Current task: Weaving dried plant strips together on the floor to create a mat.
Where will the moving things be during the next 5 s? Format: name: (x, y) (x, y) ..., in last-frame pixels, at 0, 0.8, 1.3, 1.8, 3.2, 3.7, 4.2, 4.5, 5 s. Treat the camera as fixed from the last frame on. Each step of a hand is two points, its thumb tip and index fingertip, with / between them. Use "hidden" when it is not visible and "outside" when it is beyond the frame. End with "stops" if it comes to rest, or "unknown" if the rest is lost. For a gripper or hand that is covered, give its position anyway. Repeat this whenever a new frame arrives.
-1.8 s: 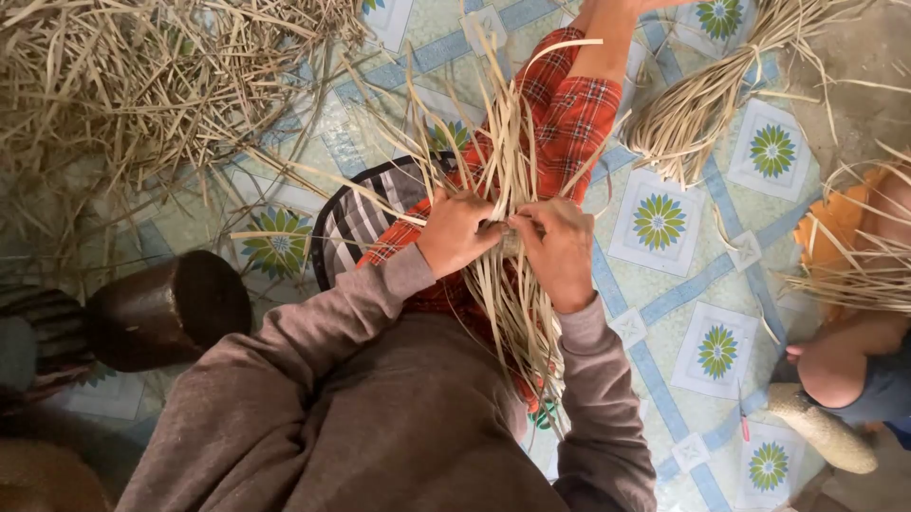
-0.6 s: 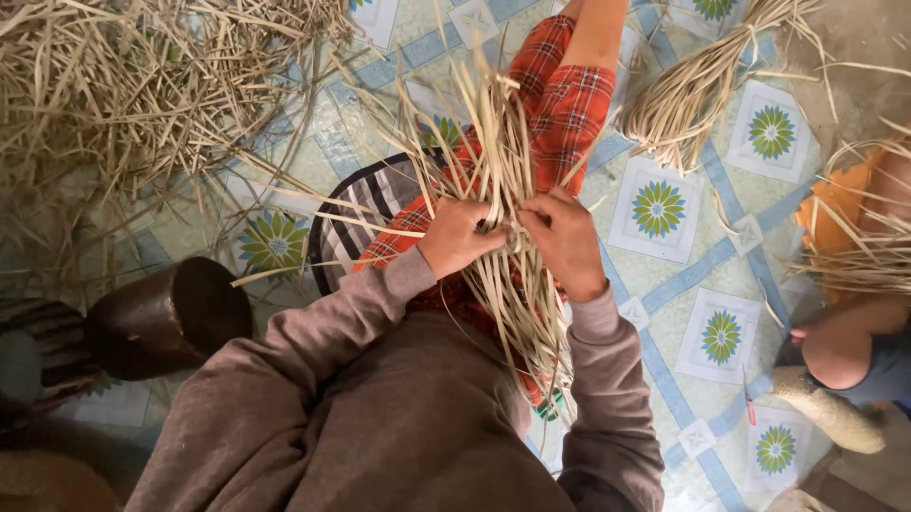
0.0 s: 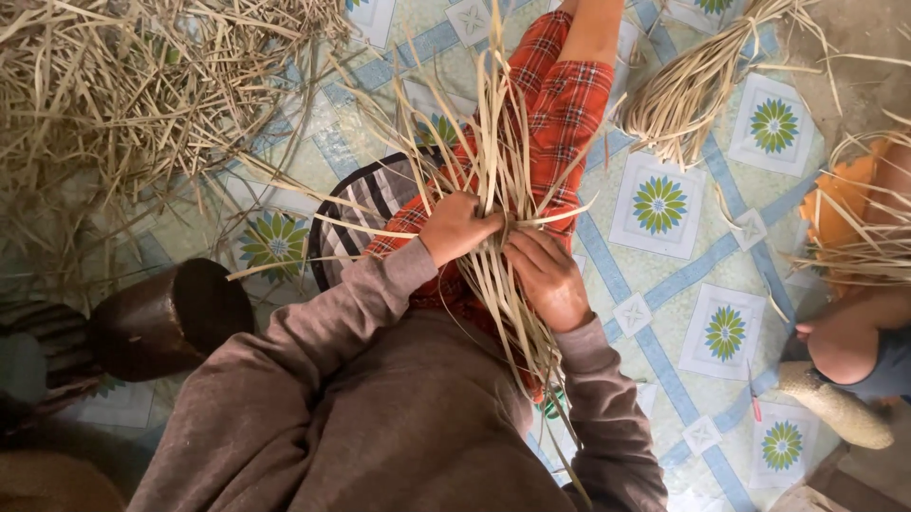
left hand: (506, 219)/(474, 236) (516, 229)/(473, 236) (506, 221)/(477, 240) (518, 221)/(478, 242) (513, 226)/(498, 227) (520, 212)/(467, 221) (478, 228)/(467, 219) (466, 225)/(466, 229) (465, 236)/(467, 232)
right hand: (507, 250)/(504, 246) (523, 240)/(519, 238) (557, 188)/(553, 189) (528, 218)/(529, 214) (491, 276)/(481, 266) (560, 375)/(537, 353) (512, 245)/(514, 238) (504, 233)/(505, 230) (504, 227)/(503, 217)

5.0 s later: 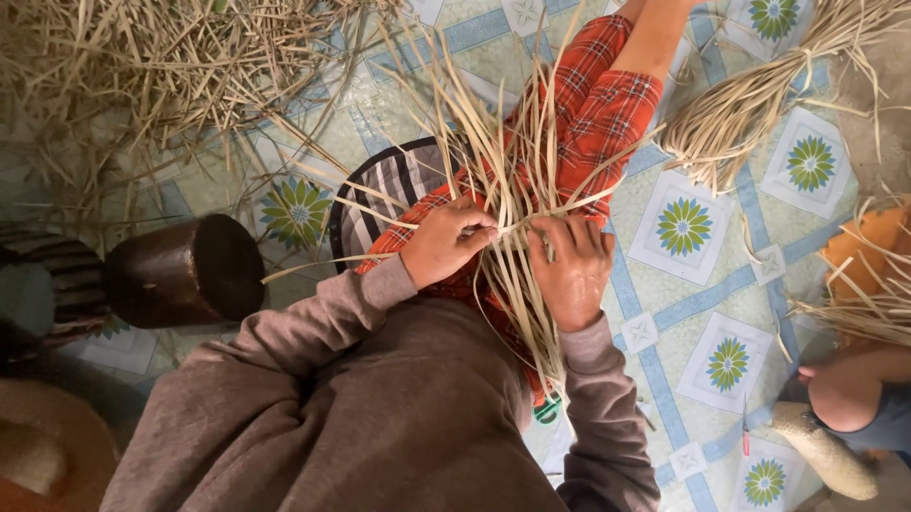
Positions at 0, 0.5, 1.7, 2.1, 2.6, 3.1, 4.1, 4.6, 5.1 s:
left hand: (493, 233)/(495, 230) (493, 233)/(499, 232) (501, 220)/(508, 217) (511, 234)/(509, 227) (516, 225)/(510, 222) (523, 226)/(504, 227) (508, 203)/(506, 220) (494, 231)/(496, 227) (495, 233)/(501, 231)
right hand: (534, 231)/(536, 222) (509, 245)/(505, 235) (520, 235)/(529, 234) (530, 219)/(526, 216) (535, 255)/(533, 256) (536, 216)/(531, 207) (519, 322)/(512, 305) (496, 255)/(509, 246) (509, 240)/(503, 246)

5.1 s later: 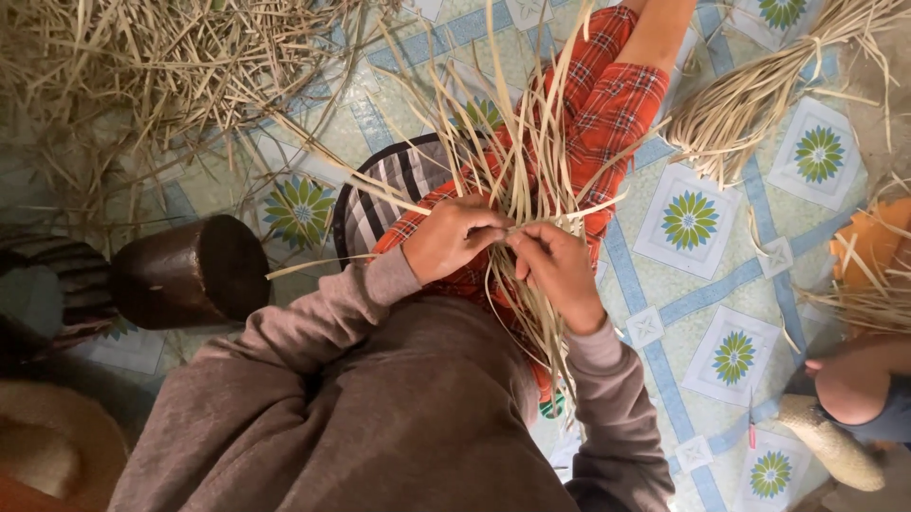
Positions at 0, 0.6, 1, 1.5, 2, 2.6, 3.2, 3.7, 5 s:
partly woven mat of dried strips: (532, 225) (528, 224) (528, 229) (535, 234) (528, 241) (553, 235) (546, 242) stops
left hand: (500, 229)/(506, 227) (503, 221)/(495, 228) (506, 227)/(495, 238) (510, 232)/(497, 232) (508, 240)/(505, 222) (553, 234)/(510, 179) (550, 233)/(531, 240) (560, 238)/(514, 248) (563, 240)/(518, 251)
right hand: (514, 237)/(509, 242) (490, 238)/(484, 231) (505, 246)/(499, 249) (539, 289)/(525, 291) (627, 422)/(623, 412) (596, 232)/(599, 229) (579, 230)/(583, 231) (574, 239)/(576, 237) (565, 235)/(567, 228)

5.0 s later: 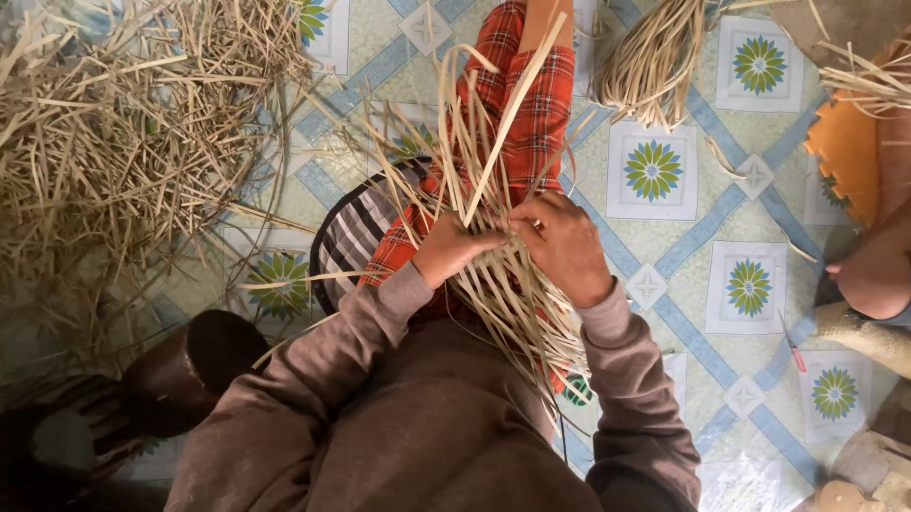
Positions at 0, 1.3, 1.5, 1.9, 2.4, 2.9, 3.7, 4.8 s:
partly woven mat of dried strips: (492, 242) (487, 242) (488, 243) (490, 244) (493, 244) (495, 248) (493, 248) (499, 259)
left hand: (511, 228)/(473, 254) (501, 221)/(472, 242) (499, 225)/(471, 243) (509, 226)/(472, 244) (501, 239)/(483, 247) (500, 240)/(487, 243) (503, 240)/(503, 231) (509, 256)/(512, 244)
right hand: (514, 223)/(513, 215) (512, 259)/(514, 258) (509, 259)/(508, 257) (518, 245)/(512, 239) (503, 221)/(496, 219) (503, 226)/(506, 219) (514, 263)/(499, 255) (521, 253)/(522, 242)

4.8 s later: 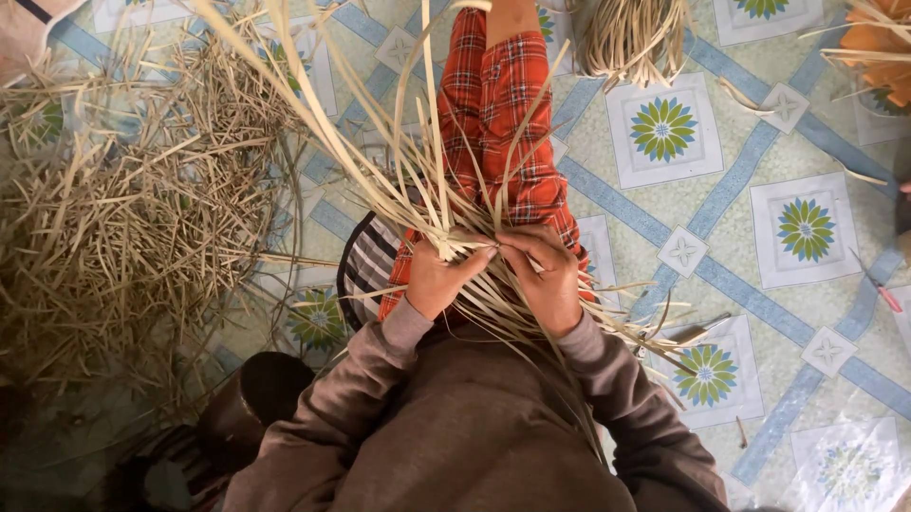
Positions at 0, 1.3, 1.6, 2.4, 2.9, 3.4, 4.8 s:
left hand: (491, 252)/(491, 239) (448, 294)/(451, 303) (465, 246)/(467, 237) (469, 245)/(476, 241) (468, 231)/(471, 238) (469, 228)/(473, 234) (470, 246)/(464, 225)
right hand: (504, 246)/(500, 235) (468, 308)/(488, 243) (496, 274)/(500, 236) (484, 238)/(493, 233) (485, 256)/(497, 247) (481, 253)/(490, 256) (473, 221)/(468, 210)

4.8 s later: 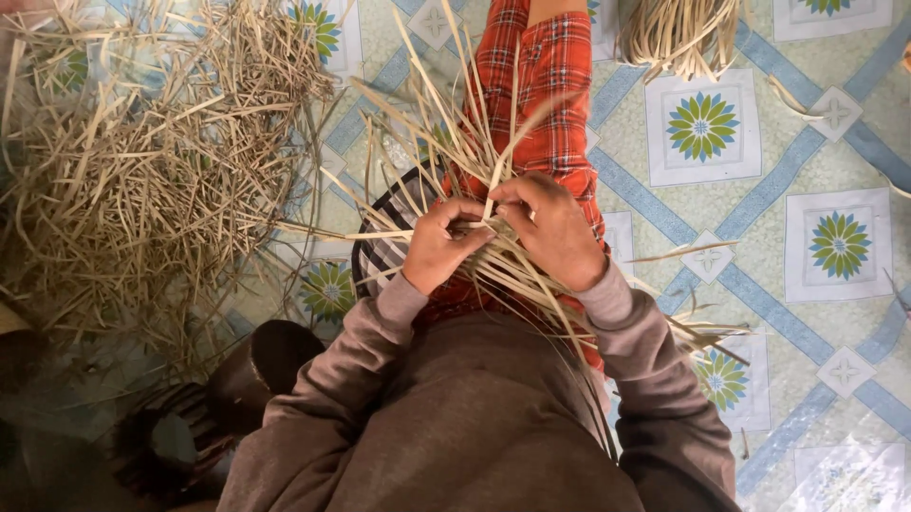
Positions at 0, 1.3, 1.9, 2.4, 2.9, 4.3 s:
left hand: (493, 233)/(490, 210) (485, 224)/(499, 220) (501, 220)/(489, 186) (501, 214)/(489, 180) (489, 210)/(479, 199) (496, 217)/(493, 206)
right hand: (500, 207)/(496, 196) (509, 212)/(520, 210) (506, 216)/(517, 214) (510, 214)/(520, 210) (567, 273)/(568, 272) (509, 261)/(533, 257)

